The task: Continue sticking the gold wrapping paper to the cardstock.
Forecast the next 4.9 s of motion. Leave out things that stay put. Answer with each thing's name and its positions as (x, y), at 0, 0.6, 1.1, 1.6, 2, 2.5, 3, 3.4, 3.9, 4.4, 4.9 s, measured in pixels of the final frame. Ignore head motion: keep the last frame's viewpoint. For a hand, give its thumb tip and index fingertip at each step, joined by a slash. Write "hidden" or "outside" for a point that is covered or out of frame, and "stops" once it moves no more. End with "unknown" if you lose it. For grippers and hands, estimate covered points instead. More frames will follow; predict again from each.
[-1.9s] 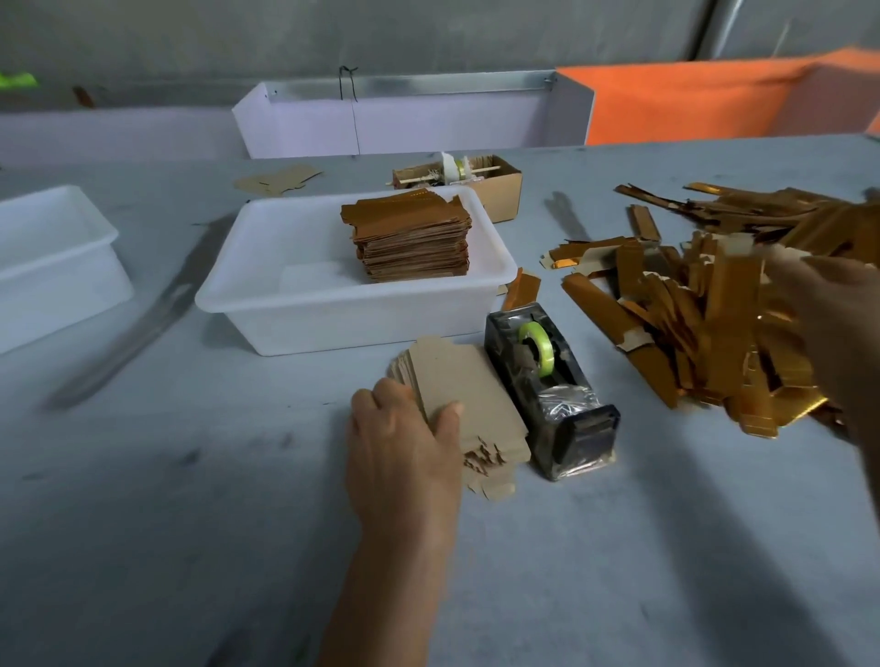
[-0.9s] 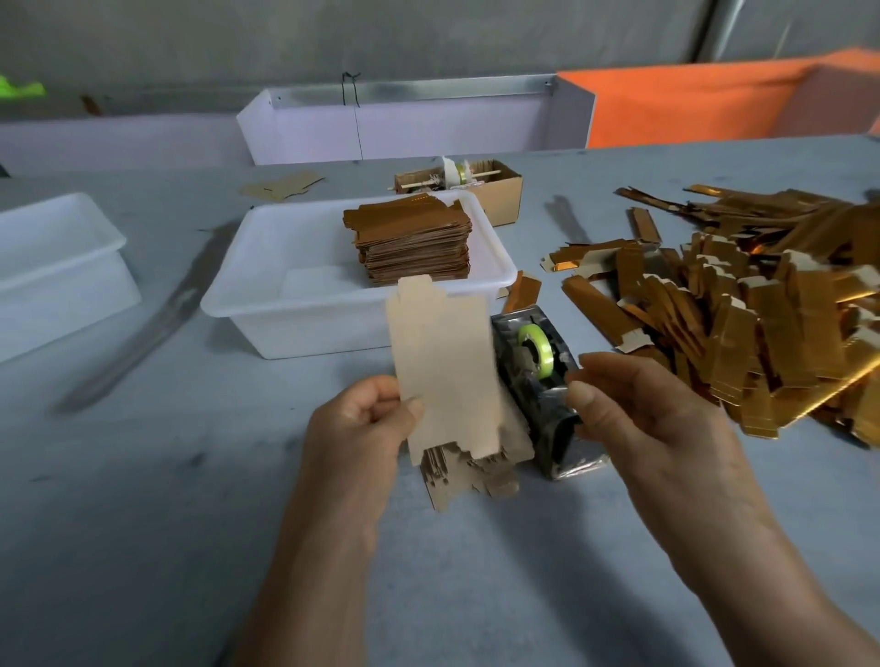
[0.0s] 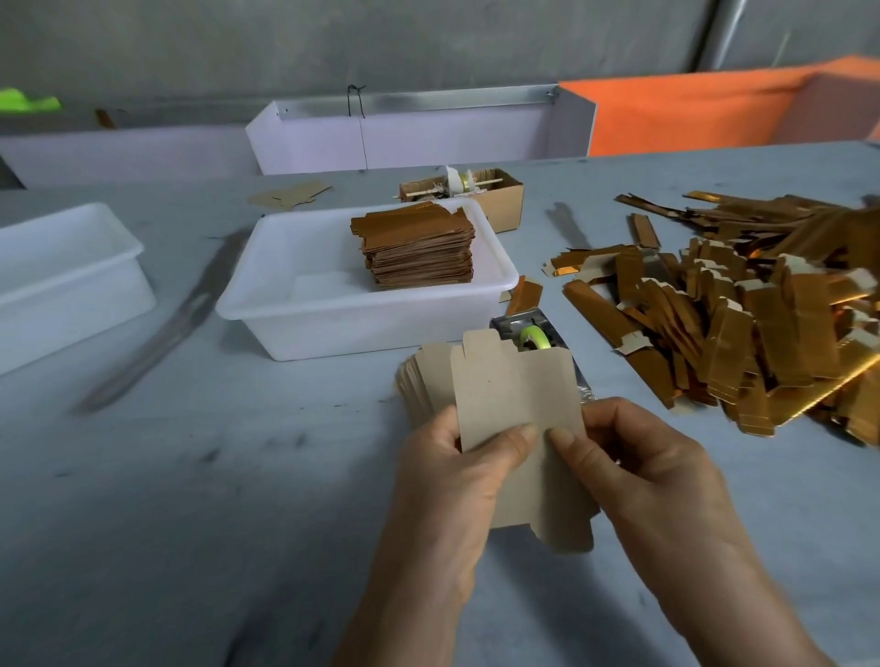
gold foil cardstock sleeve: (523, 435) (530, 450) (570, 478) (573, 428) (584, 474) (542, 440) (551, 436) (556, 420) (582, 419) (588, 421) (592, 421)
left hand: (552, 434)/(529, 412) (525, 431)/(549, 436) (542, 443)/(549, 435) (547, 522)/(548, 488) (561, 463)/(559, 472) (518, 435)/(529, 445) (528, 426)/(546, 434) (538, 415)/(549, 418) (560, 410)/(568, 409) (566, 413)/(579, 419) (573, 425)/(585, 416)
right hand: (552, 425)/(549, 433) (547, 454)/(537, 404) (574, 429)/(543, 420) (570, 393)/(539, 415) (581, 404)/(567, 434) (585, 387)/(585, 407) (570, 391)/(570, 409) (586, 409)/(588, 433) (583, 432)/(579, 449) (634, 418)/(615, 425) (594, 427)/(579, 359)

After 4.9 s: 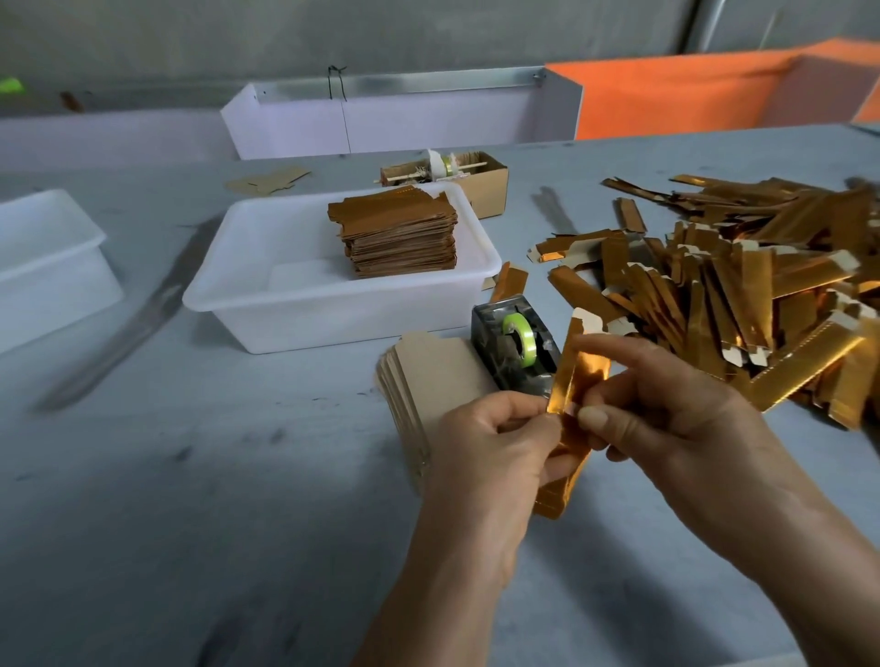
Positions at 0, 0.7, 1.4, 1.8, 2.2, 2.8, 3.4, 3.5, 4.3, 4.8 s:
gold foil cardstock sleeve: (572, 413) (573, 411) (581, 405) (570, 427) (601, 404) (655, 377) stops
gold foil cardstock sleeve: (445, 377) (445, 377) (445, 377) (445, 377) (445, 377) (448, 383) (509, 360) (518, 379) (518, 407) (523, 442)
left hand: (555, 415)/(568, 406) (551, 412)/(579, 429) (552, 425)/(566, 430) (547, 435)/(554, 442) (545, 414)/(550, 459) (429, 396)/(409, 393) (476, 395)/(478, 404) (507, 401)/(496, 395) (534, 423)/(523, 398) (531, 418)/(539, 437)
right hand: (576, 417)/(560, 347) (554, 420)/(580, 387) (555, 442)/(552, 412) (561, 444)/(548, 422) (599, 392)/(586, 379) (637, 357)/(648, 337) (553, 378)/(547, 352) (563, 397)/(553, 359) (536, 429)/(548, 403) (522, 435)/(528, 411)

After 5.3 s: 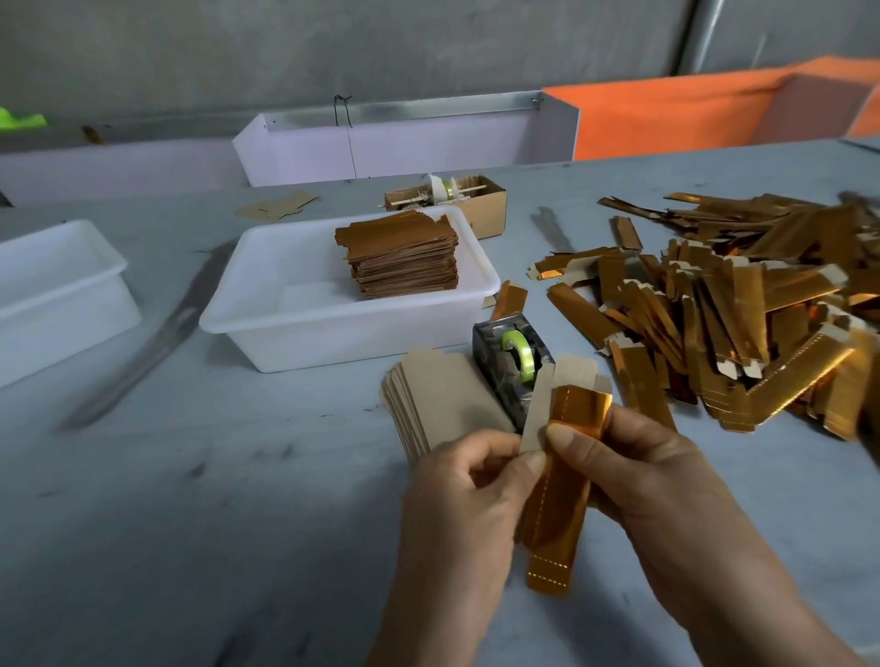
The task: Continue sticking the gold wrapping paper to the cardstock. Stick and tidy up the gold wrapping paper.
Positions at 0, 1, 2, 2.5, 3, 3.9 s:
gold foil cardstock sleeve: (561, 472) (581, 509) (532, 432) (534, 419) (554, 419) (549, 432)
left hand: (541, 442)/(547, 448) (559, 483)/(557, 490) (507, 420)/(523, 430) (513, 410)/(521, 414) (535, 402)/(537, 404) (543, 422)/(543, 420)
right hand: (563, 437)/(538, 415) (575, 410)/(565, 460) (549, 396)/(548, 412) (569, 410)/(571, 427) (563, 429)/(562, 445) (562, 421)/(535, 408)

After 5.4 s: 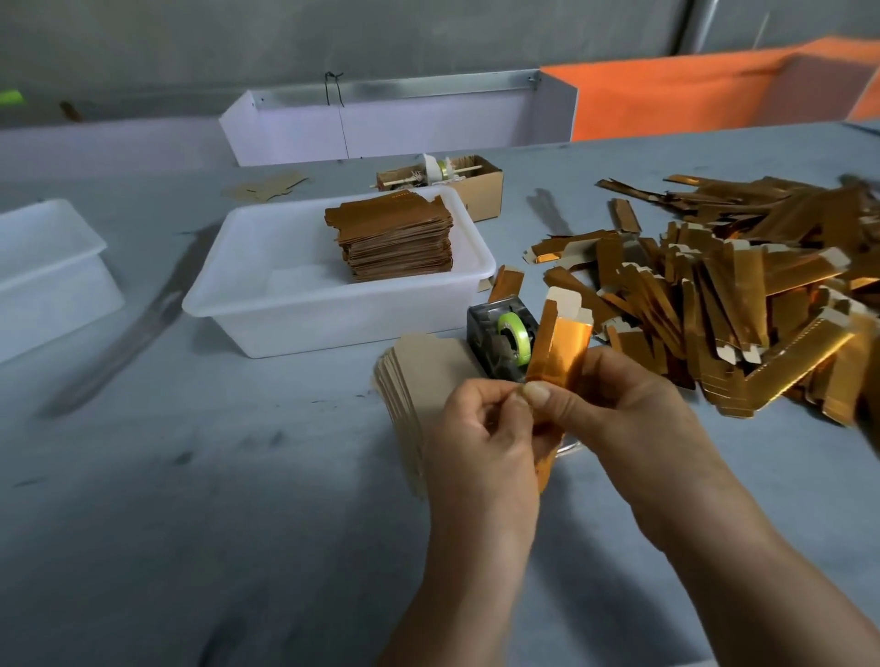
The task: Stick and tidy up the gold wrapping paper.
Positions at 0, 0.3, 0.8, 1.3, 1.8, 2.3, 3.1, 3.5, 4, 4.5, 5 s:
gold foil cardstock sleeve: (553, 385) (544, 386) (596, 341) (611, 341) (623, 341) stops
gold foil cardstock sleeve: (435, 371) (435, 371) (435, 371) (449, 389) (477, 341) (517, 377) (521, 387) (566, 442) (563, 441) (594, 428) (482, 408)
left hand: (521, 382)/(533, 382) (510, 370)/(521, 371) (491, 350)/(490, 360) (436, 396)/(405, 391) (439, 365)/(445, 364) (530, 380)/(511, 355) (526, 377)/(548, 396) (553, 408)/(572, 421) (537, 422)/(548, 416) (568, 471)/(580, 443) (463, 408)/(469, 409)
right hand: (527, 389)/(533, 383) (526, 364)/(528, 368) (585, 315)/(593, 304) (588, 324)/(596, 290) (529, 337)/(528, 321) (546, 388)/(540, 383) (555, 372)/(529, 395) (548, 398)/(549, 394) (551, 401)/(547, 408) (565, 405)/(561, 413) (585, 347)/(585, 365)

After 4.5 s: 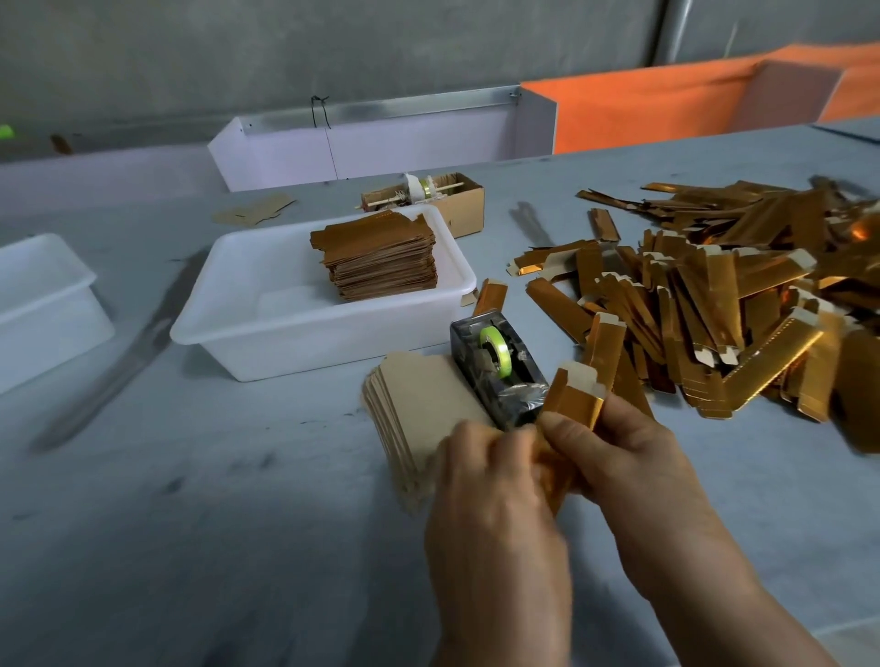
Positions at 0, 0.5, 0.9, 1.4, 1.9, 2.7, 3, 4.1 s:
gold foil cardstock sleeve: (564, 437) (459, 423) (492, 419) (521, 404) (528, 415) (543, 410) (544, 404) (538, 381)
left hand: (547, 480)/(557, 452) (444, 423)/(449, 424) (472, 413)/(482, 419) (503, 400)/(505, 406) (513, 408)/(516, 412) (529, 408)/(529, 415) (530, 405)/(530, 409) (536, 416)/(531, 410)
right hand: (540, 416)/(537, 424) (557, 359)/(559, 376) (525, 393)/(530, 407) (533, 393)/(524, 407) (546, 402)/(543, 424) (549, 421)/(546, 437) (554, 422)/(551, 438) (524, 433)/(543, 423)

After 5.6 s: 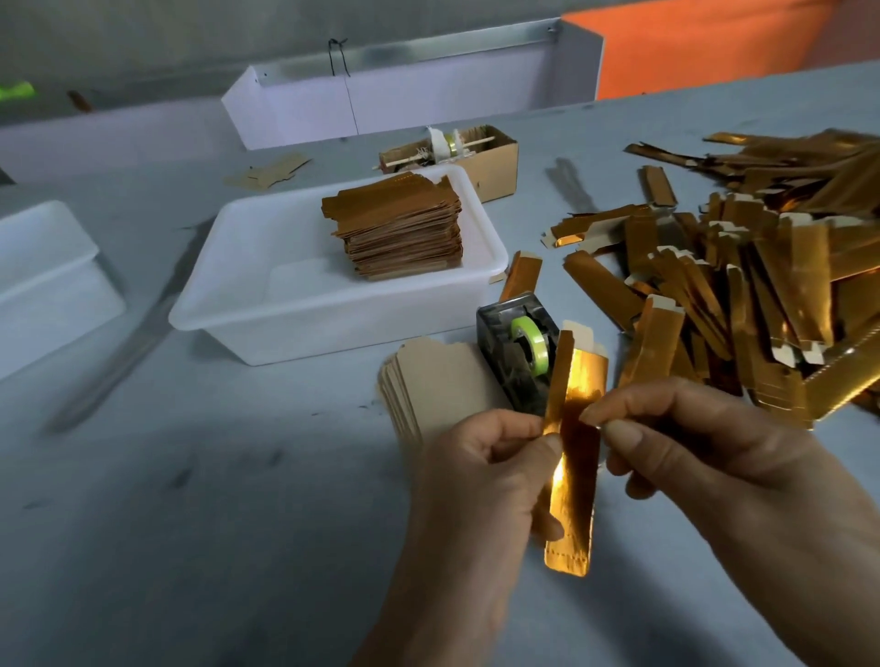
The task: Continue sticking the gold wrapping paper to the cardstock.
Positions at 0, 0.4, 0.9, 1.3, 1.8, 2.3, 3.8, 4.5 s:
gold foil cardstock sleeve: (573, 448) (578, 453) (576, 451) (593, 433) (583, 410) (577, 442) (711, 343) (711, 343)
gold foil cardstock sleeve: (451, 388) (451, 388) (451, 388) (451, 388) (451, 388) (451, 388) (497, 403) (511, 410)
left hand: (556, 433)/(572, 438) (573, 439)/(596, 431) (561, 427)/(591, 454) (574, 443)/(591, 455) (565, 430)/(579, 440) (582, 425)/(563, 469) (527, 409)/(510, 369) (542, 405)/(522, 381)
right hand: (632, 456)/(580, 442) (582, 445)/(572, 380) (557, 444)/(591, 421) (567, 455)/(590, 418) (571, 472)/(597, 398) (581, 441)/(555, 408) (547, 430)/(529, 412) (534, 429)/(519, 395)

